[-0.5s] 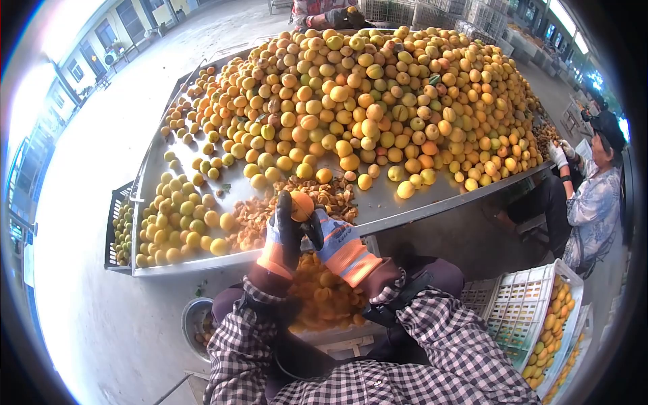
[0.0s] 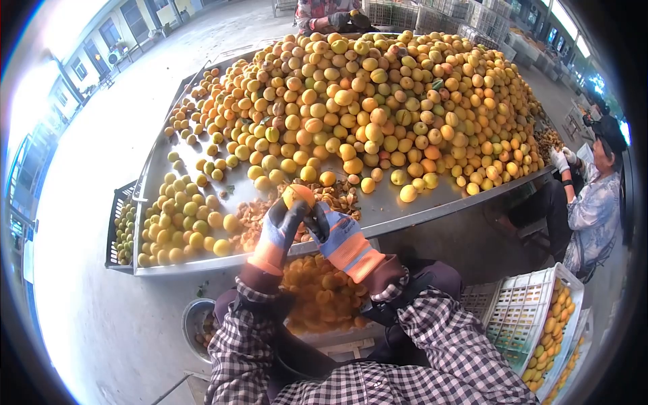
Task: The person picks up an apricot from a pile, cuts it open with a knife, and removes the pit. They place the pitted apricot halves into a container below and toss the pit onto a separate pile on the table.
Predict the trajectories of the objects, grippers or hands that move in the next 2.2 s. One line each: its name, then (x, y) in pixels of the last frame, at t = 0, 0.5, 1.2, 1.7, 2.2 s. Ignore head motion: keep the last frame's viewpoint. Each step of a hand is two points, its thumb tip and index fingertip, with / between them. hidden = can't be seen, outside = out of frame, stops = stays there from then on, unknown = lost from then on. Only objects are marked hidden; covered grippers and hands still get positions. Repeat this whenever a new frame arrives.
orange apricot: (298, 197) (296, 201) (300, 207) (302, 209) (320, 220)
small curved knife: (307, 204) (307, 208) (324, 199) (338, 193) (405, 169)
left hand: (292, 197)/(303, 201) (287, 196)/(303, 199) (308, 213)/(303, 195) (303, 215)/(309, 191) (328, 227)/(330, 207)
right hand: (307, 224)/(314, 213) (306, 226)/(311, 213) (313, 229)/(308, 194) (329, 214)/(328, 182) (382, 173)/(373, 170)

